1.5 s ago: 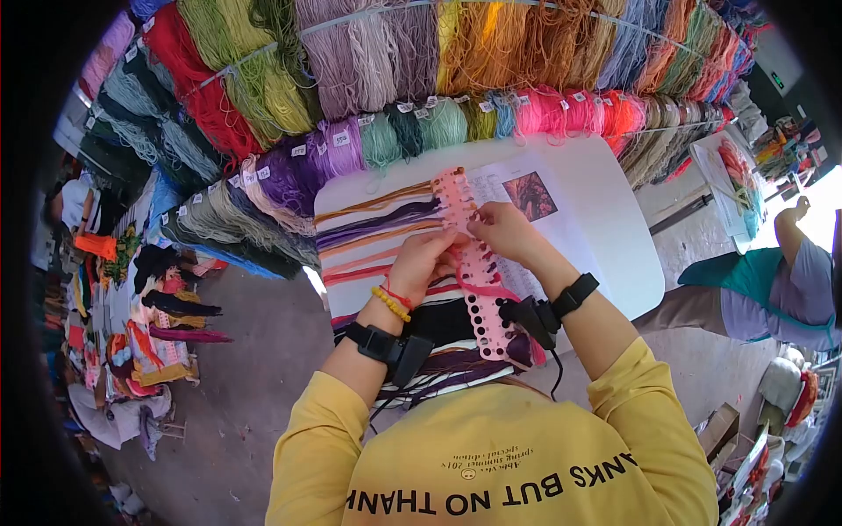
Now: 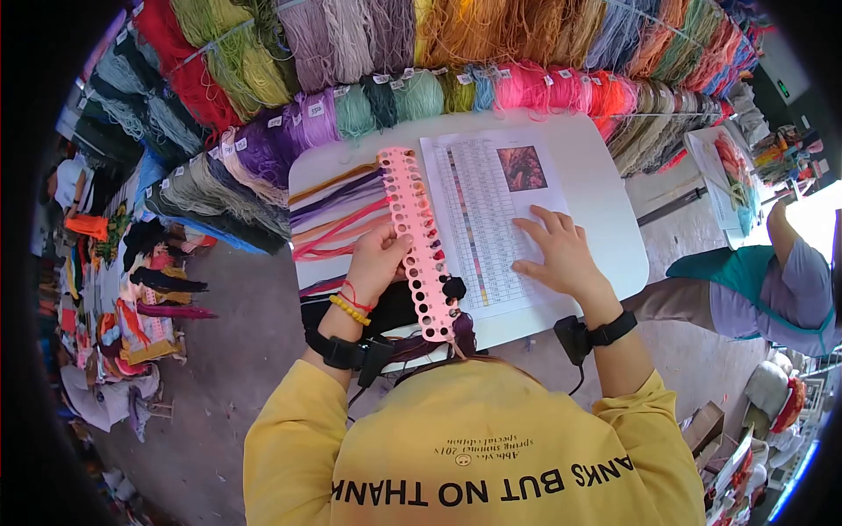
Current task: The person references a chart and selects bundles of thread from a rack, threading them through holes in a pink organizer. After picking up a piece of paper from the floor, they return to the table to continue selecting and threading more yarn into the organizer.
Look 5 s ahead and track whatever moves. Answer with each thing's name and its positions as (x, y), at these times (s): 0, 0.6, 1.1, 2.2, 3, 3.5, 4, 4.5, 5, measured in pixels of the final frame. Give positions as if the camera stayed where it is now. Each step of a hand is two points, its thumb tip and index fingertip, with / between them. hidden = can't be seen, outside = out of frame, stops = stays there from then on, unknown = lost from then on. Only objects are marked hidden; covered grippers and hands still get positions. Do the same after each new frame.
pink thread organizer with holes: (417, 245) (423, 239) (424, 236) (478, 187) (466, 180) (461, 182) (463, 183) (475, 178) (542, 112)
thin coral pink thread bundle: hidden hidden hidden hidden (539, 80) (538, 96) (540, 95) (568, 89) (581, 108)
left hand: (408, 238)/(412, 239) (410, 238)/(413, 237) (409, 240)/(411, 239) (409, 239)/(402, 225) (409, 241)/(400, 223) (408, 242)/(399, 225) (407, 244)/(394, 230) (400, 232)/(389, 216) (431, 182)/(428, 155)
right hand: (522, 267)/(522, 223) (516, 298)/(501, 272) (533, 295)/(520, 262) (561, 105)/(560, 104) (530, 93)/(532, 88) (529, 98)/(531, 94) (529, 96)/(530, 94) (568, 78)/(567, 84) (599, 97)/(595, 101)

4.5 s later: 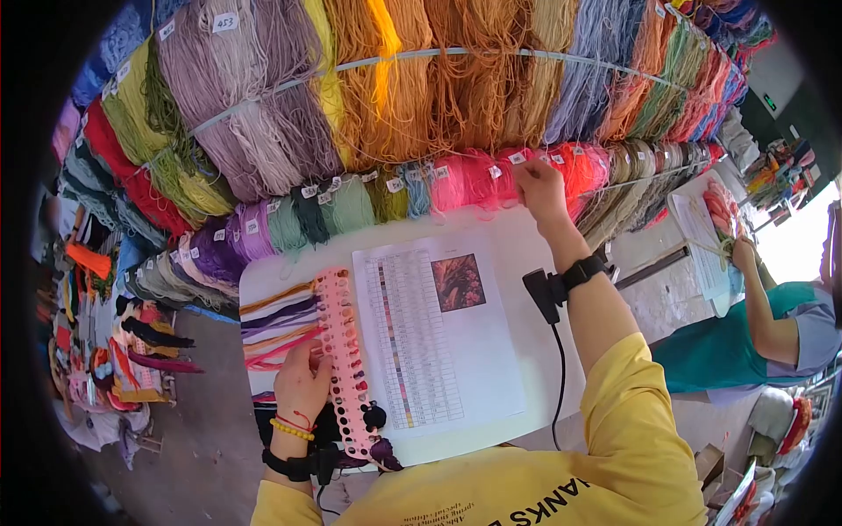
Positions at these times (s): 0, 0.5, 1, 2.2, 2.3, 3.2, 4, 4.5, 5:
pink thread organizer with holes: (343, 367) (366, 341) (366, 341) (292, 423) (296, 417) (299, 422) (295, 426) (286, 428) (284, 423)
thin coral pink thread bundle: (514, 183) (531, 202) (546, 216) (403, 424) (397, 410) (340, 348) (316, 350) (348, 360) (252, 340)
left hand: (326, 361)/(317, 344) (343, 325)/(337, 298) (497, 191)/(485, 148) (300, 374)/(307, 373) (304, 368)/(307, 374) (309, 366)/(317, 357) (252, 390)/(261, 390) (290, 382)/(309, 386) (156, 363)/(159, 374)
right hand: (513, 170)/(513, 177) (553, 187)/(548, 192) (608, 217)/(601, 220) (338, 395)/(335, 390) (331, 381)/(328, 376) (309, 367)/(314, 360) (321, 372)/(327, 367) (327, 365)/(344, 355) (319, 370)/(326, 372)

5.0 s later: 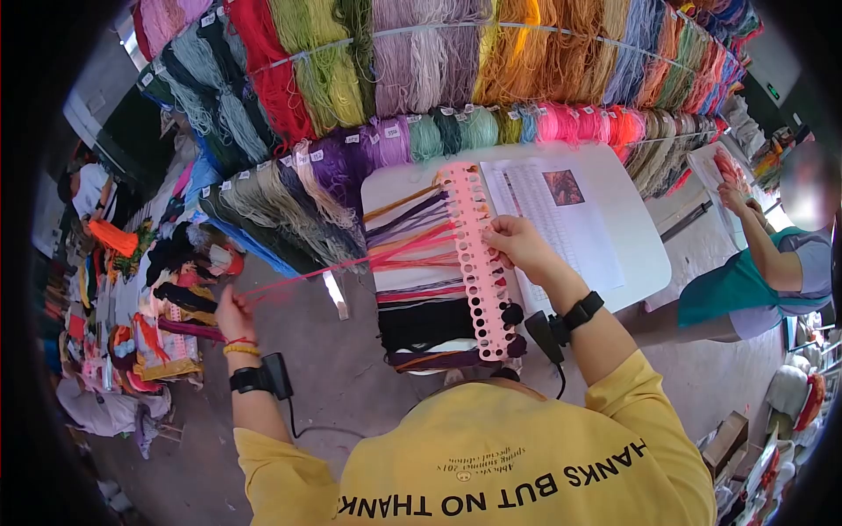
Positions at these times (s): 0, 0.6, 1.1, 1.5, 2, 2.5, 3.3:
pink thread organizer with holes: (476, 260) (447, 269) (452, 251) (478, 260) stops
thin coral pink thread bundle: (346, 264) (395, 257) stops
left hand: (232, 283)/(234, 296) (440, 268)/(442, 272) (448, 245)/(453, 248) (475, 248)/(476, 254) stops
right hand: (483, 233)/(485, 239) (565, 189)/(560, 173) (599, 258)/(593, 249) (581, 279)/(572, 263) (816, 224)/(806, 173) unknown

